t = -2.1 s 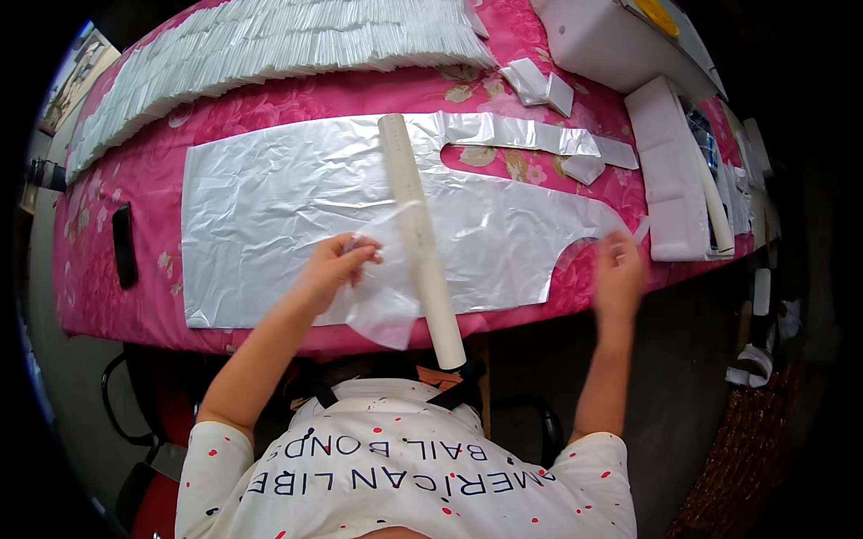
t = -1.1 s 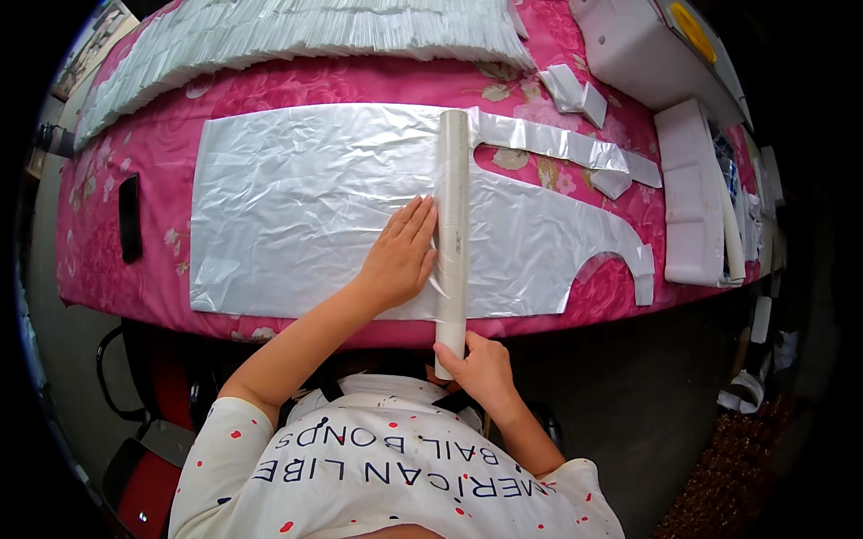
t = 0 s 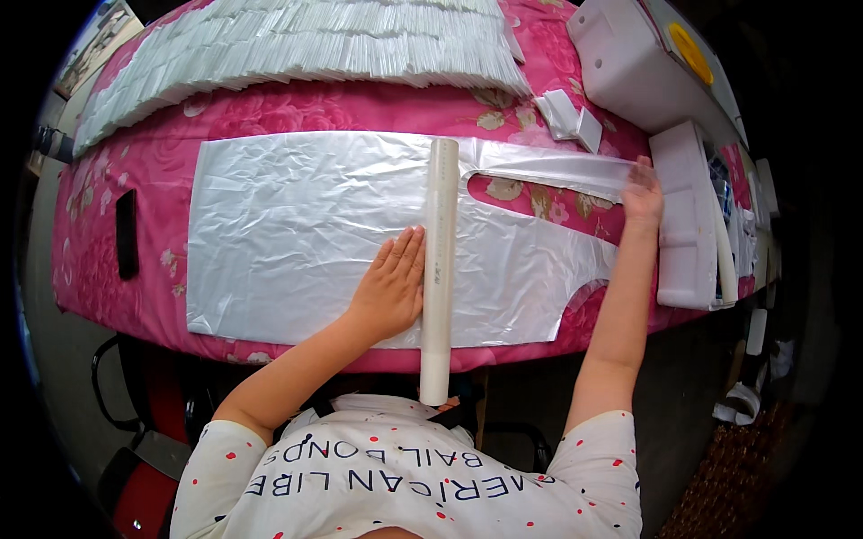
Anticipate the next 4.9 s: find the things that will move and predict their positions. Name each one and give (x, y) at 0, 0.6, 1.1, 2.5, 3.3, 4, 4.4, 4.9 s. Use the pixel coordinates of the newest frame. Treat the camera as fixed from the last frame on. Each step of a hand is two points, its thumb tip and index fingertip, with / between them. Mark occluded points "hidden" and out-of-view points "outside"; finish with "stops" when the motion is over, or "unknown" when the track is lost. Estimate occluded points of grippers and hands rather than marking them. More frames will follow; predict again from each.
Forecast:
cream plastic pipe: (440, 267) (440, 267) (440, 267) (439, 265) (442, 263) (350, 266) (309, 274) (246, 269)
thin white plastic apron: (364, 236) (339, 237) (324, 241) (331, 242) (352, 241) (311, 244) (280, 254) (237, 254)
left hand: (419, 287)/(422, 241) (348, 249)/(342, 218) (280, 288)/(287, 280) (222, 288)/(223, 262) (418, 214)/(427, 177) (226, 251)/(227, 223) (199, 332)/(192, 308) (212, 356)/(199, 334)
right hand: (654, 171)/(649, 159) (266, 237)/(270, 179) (456, 177)/(485, 151) (424, 319)/(423, 285) (443, 329)/(439, 289) (279, 356)/(269, 309) (346, 311)/(327, 268) (201, 306)/(184, 269)

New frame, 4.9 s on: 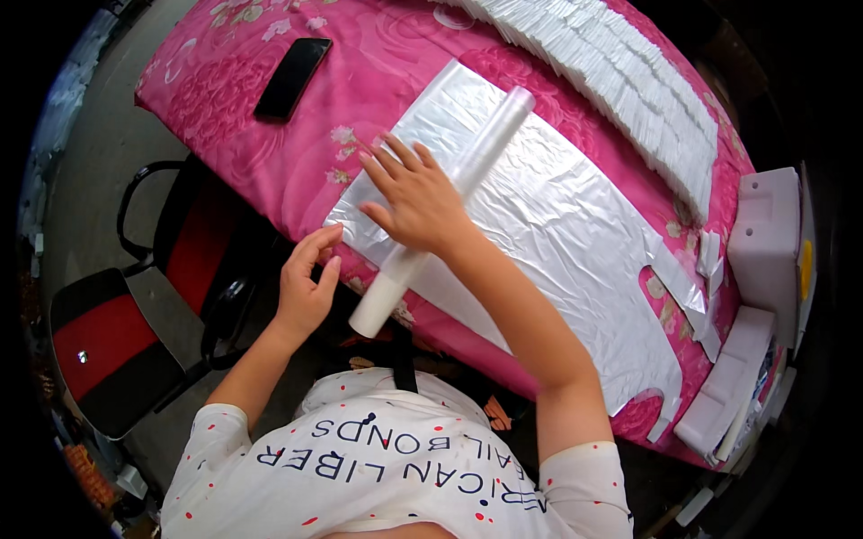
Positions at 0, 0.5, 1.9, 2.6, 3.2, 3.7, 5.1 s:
cream plastic pipe: (442, 209) (414, 177) (579, 274) (516, 267) (456, 299) (445, 304) (532, 311)
thin white plastic apron: (445, 189) (427, 158) (598, 249) (539, 246) (506, 278) (492, 285) (560, 268)
left hand: (336, 261)/(338, 230) (374, 304)/(366, 261) (472, 374)/(513, 380) (471, 296)/(473, 314) (414, 356)/(415, 341) (411, 357)/(416, 338) (479, 381)/(518, 338)
right hand: (365, 206)/(369, 157) (390, 161)/(442, 120) (536, 356)/(514, 285) (476, 312)/(476, 311) (607, 241)/(593, 239) (576, 236)/(570, 238) (619, 222)/(616, 220)

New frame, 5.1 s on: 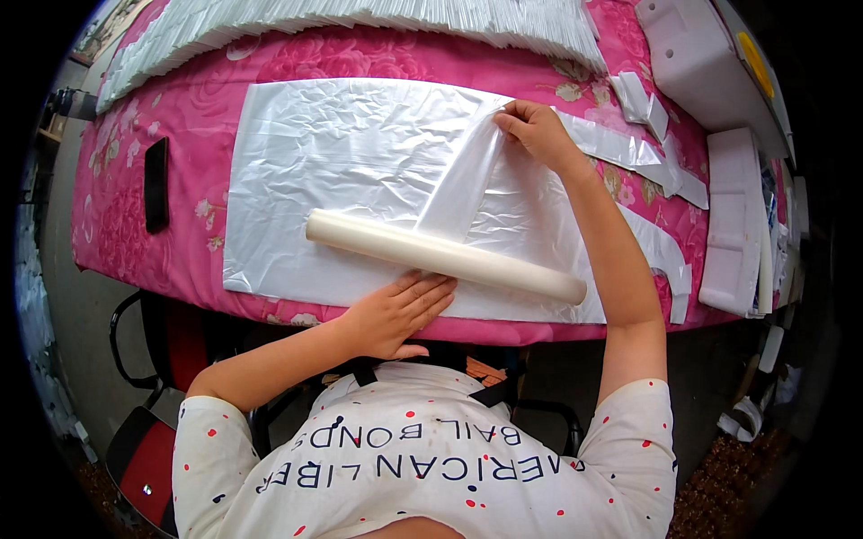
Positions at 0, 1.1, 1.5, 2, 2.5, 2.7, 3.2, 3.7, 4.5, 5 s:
cream plastic pipe: (448, 259) (471, 258) (469, 169) (477, 146) stops
thin white plastic apron: (452, 202) (452, 218) (448, 234) (444, 248) (450, 261) (455, 250) (460, 208) (455, 258) (460, 209) (461, 210)
left hand: (430, 353)/(448, 293) (422, 338)/(447, 303) (431, 340)/(458, 315) (418, 342)/(445, 323) (428, 307)/(451, 276) (432, 286)/(436, 243) (455, 285)/(442, 229) (428, 290)/(443, 279) (456, 286)/(459, 230) (453, 269)/(457, 218)
right hand: (496, 119)/(496, 119) (494, 277)/(484, 248) (479, 182)/(464, 150) (472, 297)/(444, 274) (479, 288)/(469, 273) (478, 270)/(474, 261) (478, 248)/(479, 250) (474, 281)/(462, 267) (471, 233)/(479, 254) (477, 256)/(478, 218)

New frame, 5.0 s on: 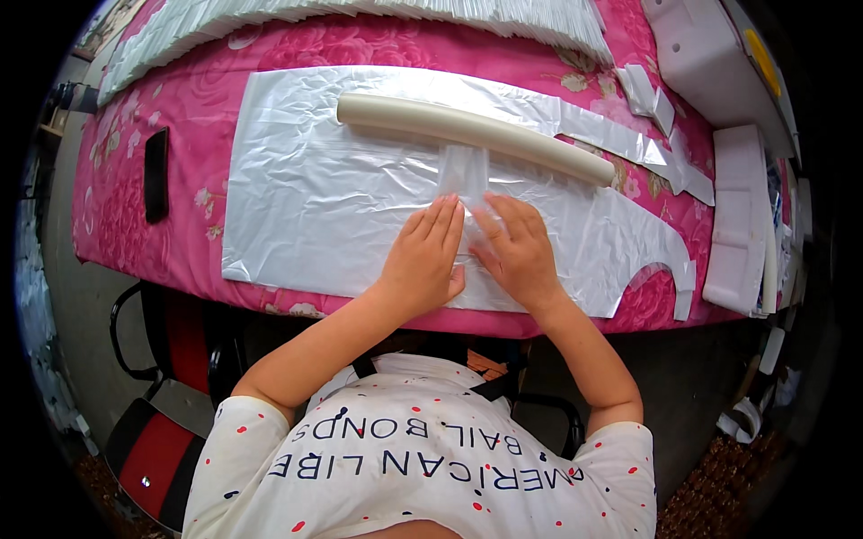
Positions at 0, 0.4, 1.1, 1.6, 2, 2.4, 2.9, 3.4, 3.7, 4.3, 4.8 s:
cream plastic pipe: (480, 132) (480, 132) (480, 132) (480, 132) (480, 132) (480, 132) (480, 132) (480, 132) (480, 132) (445, 222) (483, 230)
thin white plastic apron: (464, 199) (463, 230) (454, 218) (465, 217) (464, 217) (463, 205) (367, 329) (651, 98) (646, 93) (661, 109) (661, 109)
left hand: (455, 260)/(460, 208) (433, 278)/(459, 244) (439, 233)/(416, 183) (478, 255)/(462, 187) (487, 267)/(457, 182) (391, 312)/(391, 279) (361, 338)/(363, 336) (368, 320)/(369, 299) (372, 317)/(376, 297) (466, 267)/(466, 196) unknown
right hand: (480, 247)/(481, 208) (482, 257)/(467, 240) (475, 224)/(483, 244) (472, 218)/(484, 238) (488, 246)/(501, 245) (411, 230)/(423, 174) (349, 355)/(346, 321) (650, 111)/(649, 116) (631, 98)/(646, 87) (501, 284)/(507, 241) (667, 259)/(679, 245)

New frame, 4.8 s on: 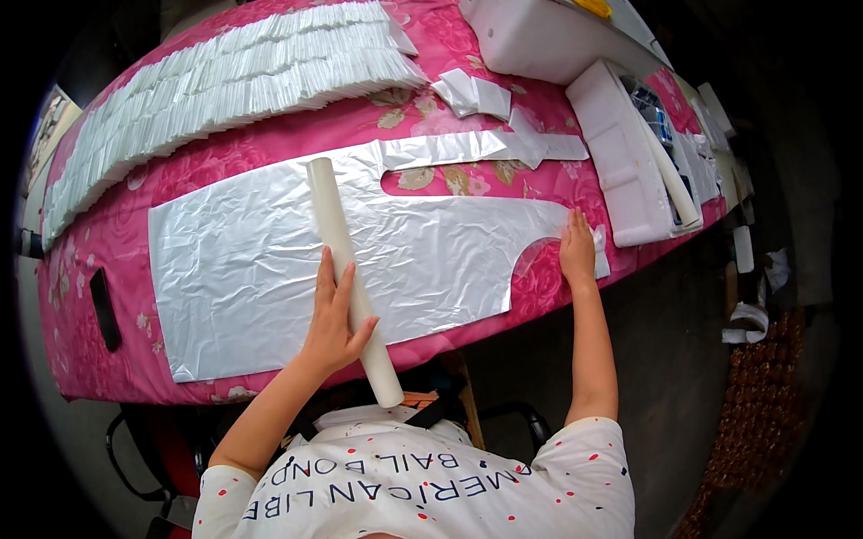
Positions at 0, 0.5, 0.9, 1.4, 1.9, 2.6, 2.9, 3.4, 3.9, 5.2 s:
cream plastic pipe: (347, 282) (380, 277) (387, 275) (386, 272) (388, 271) (388, 271) (384, 273) (388, 275) (384, 274) (381, 273)
thin white plastic apron: (371, 249) (374, 241) (355, 240) (355, 245) (352, 254) (347, 258) (319, 263) (312, 262) stops
right hand: (564, 230)/(571, 211) (549, 234)/(551, 216) (575, 235)/(577, 228) (481, 276)/(488, 273) (418, 289)/(432, 266) (480, 301)/(493, 292) (396, 380)/(416, 368) (400, 379)/(420, 370) (372, 255)/(406, 273) (193, 266)/(188, 247)

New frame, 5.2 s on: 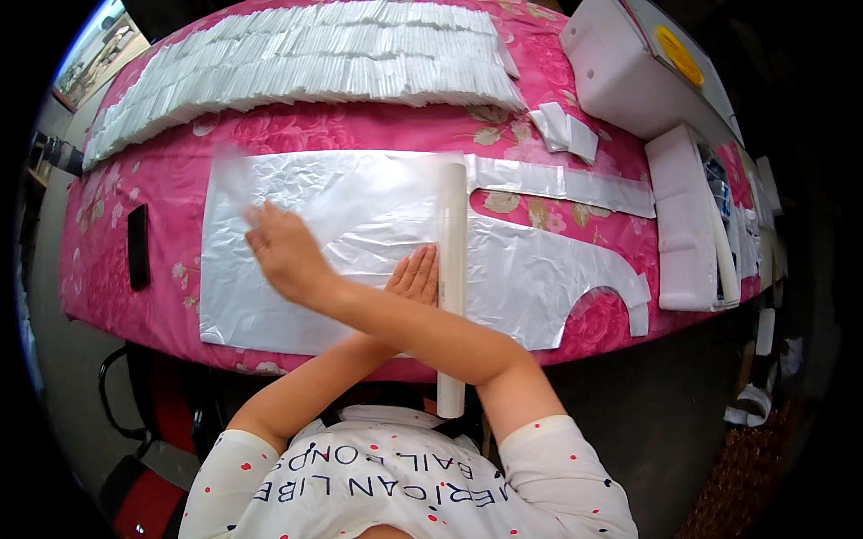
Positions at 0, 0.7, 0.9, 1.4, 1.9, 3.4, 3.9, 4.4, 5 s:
cream plastic pipe: (452, 286) (452, 286) (456, 286) (393, 282) (266, 285) (310, 279) (328, 344) (327, 342) (335, 364)
thin white plastic apron: (364, 249) (351, 258) (359, 255) (345, 253) (261, 261) (315, 248) (344, 299) (340, 302) (410, 248)
left hand: (430, 300)/(433, 257) (414, 243)/(416, 207) (423, 185)/(434, 185) (310, 206)/(318, 192) (225, 354)/(224, 334) (290, 351)/(322, 327) (307, 383)/(317, 396) (309, 391)/(317, 395) (300, 432)/(301, 414)
right hand: (257, 233)/(254, 211) (390, 304)/(375, 280) (478, 290)/(473, 265) (353, 335)/(337, 272) (283, 303)/(262, 266) (286, 251)/(306, 230) (419, 177)/(419, 169) (376, 217)/(379, 224) (494, 155)/(492, 157)

